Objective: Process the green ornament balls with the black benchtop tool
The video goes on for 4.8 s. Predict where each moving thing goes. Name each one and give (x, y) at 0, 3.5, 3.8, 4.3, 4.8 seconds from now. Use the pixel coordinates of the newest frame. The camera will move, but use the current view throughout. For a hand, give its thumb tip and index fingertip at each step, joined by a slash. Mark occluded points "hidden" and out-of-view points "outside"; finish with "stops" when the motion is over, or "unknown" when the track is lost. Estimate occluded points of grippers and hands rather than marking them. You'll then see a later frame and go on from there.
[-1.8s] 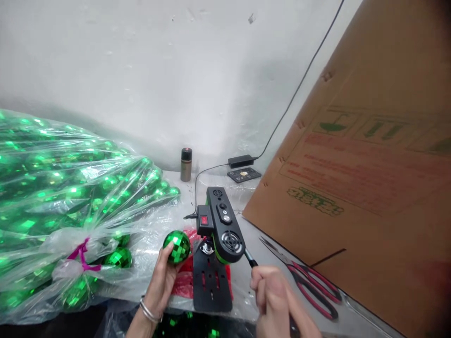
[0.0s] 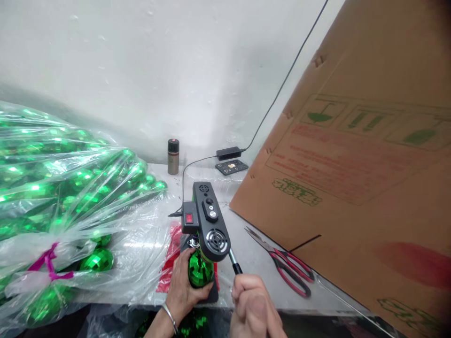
green faceted ornament ball: (200, 269) (141, 258) (173, 263) (191, 268) (196, 269)
left hand: (204, 279)/(193, 250) (138, 253)/(136, 239) (181, 273)/(168, 248) (198, 286)/(186, 251) (203, 280)/(189, 250)
right hand: (254, 290)/(236, 324) (246, 284)/(238, 321) stops

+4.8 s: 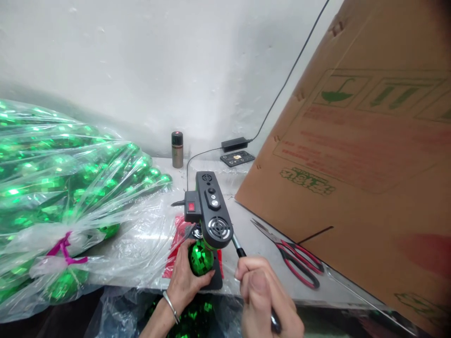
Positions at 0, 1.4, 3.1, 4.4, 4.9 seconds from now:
green faceted ornament ball: (109, 230) (109, 230) (109, 230) (109, 230) (120, 223)
black-handled drill press lever: (252, 275) (246, 273) hidden (243, 266) (243, 269)
left hand: (208, 269)/(194, 240) (211, 270)/(199, 241) (212, 270)/(200, 238) (162, 275)/(169, 268) (125, 231)/(124, 220)
right hand: (250, 268)/(242, 304) (256, 287)/(235, 307) unknown

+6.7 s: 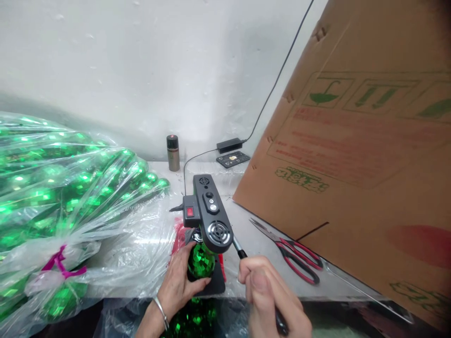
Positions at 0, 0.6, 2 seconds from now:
left hand: (204, 278)/(195, 244) (211, 281)/(202, 244) (212, 278)/(204, 244)
right hand: (252, 268)/(246, 306) (253, 272)/(246, 313) (256, 289)/(238, 313)

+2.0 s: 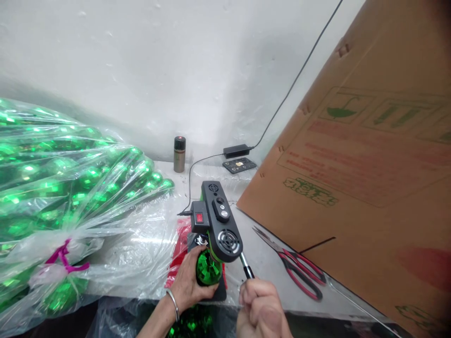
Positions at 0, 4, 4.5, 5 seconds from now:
green faceted ornament ball: hidden (172, 261) (198, 266) (206, 266)
left hand: (213, 284)/(207, 248) (158, 252)/(173, 251) (205, 275)/(189, 248) (209, 276)/(198, 248)

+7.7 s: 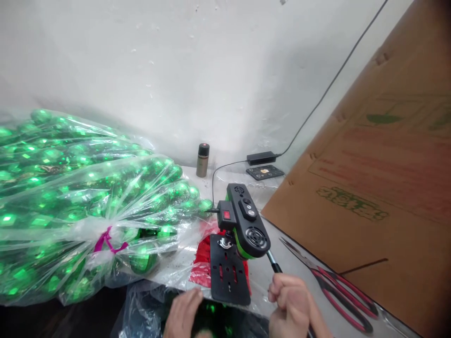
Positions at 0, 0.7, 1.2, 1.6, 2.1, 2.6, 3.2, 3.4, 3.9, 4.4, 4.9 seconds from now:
green faceted ornament ball: hidden (177, 238) (186, 256) (205, 259) (224, 267) (229, 268) (230, 269) stops
black-handled drill press lever: (286, 286) (286, 287) (288, 288) (298, 283) (294, 288) (297, 288) (293, 288) (289, 292) stops
left hand: (194, 310)/(201, 293) (176, 251)/(182, 227) (171, 246)/(186, 246) (205, 256)/(200, 245) (230, 280)/(213, 250) (236, 285)/(221, 250) (237, 288)/(223, 251) (236, 288)/(223, 251) (238, 289)/(224, 253) (237, 288)/(225, 252) (233, 287)/(224, 252)
right hand: (289, 283)/(275, 315) (290, 285)/(276, 316) (292, 283)/(278, 312) (300, 265)/(286, 301) (293, 277)/(282, 303) (298, 276)/(282, 304) (292, 280)/(277, 303) (295, 291)/(277, 316) (299, 294)/(274, 316) stops

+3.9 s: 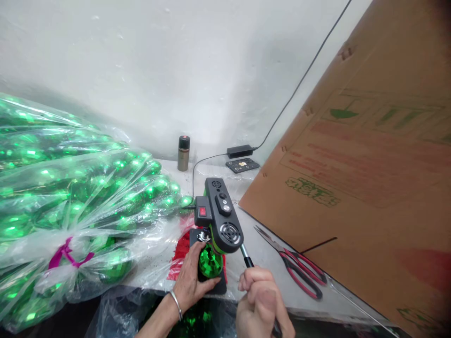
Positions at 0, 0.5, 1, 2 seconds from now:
left hand: (215, 278)/(204, 245) (215, 278)/(205, 245) (212, 276)/(204, 244) (210, 268)/(199, 241)
right hand: (266, 285)/(244, 308) (264, 284)/(245, 310) (265, 285)/(244, 308) (257, 283)/(237, 297)

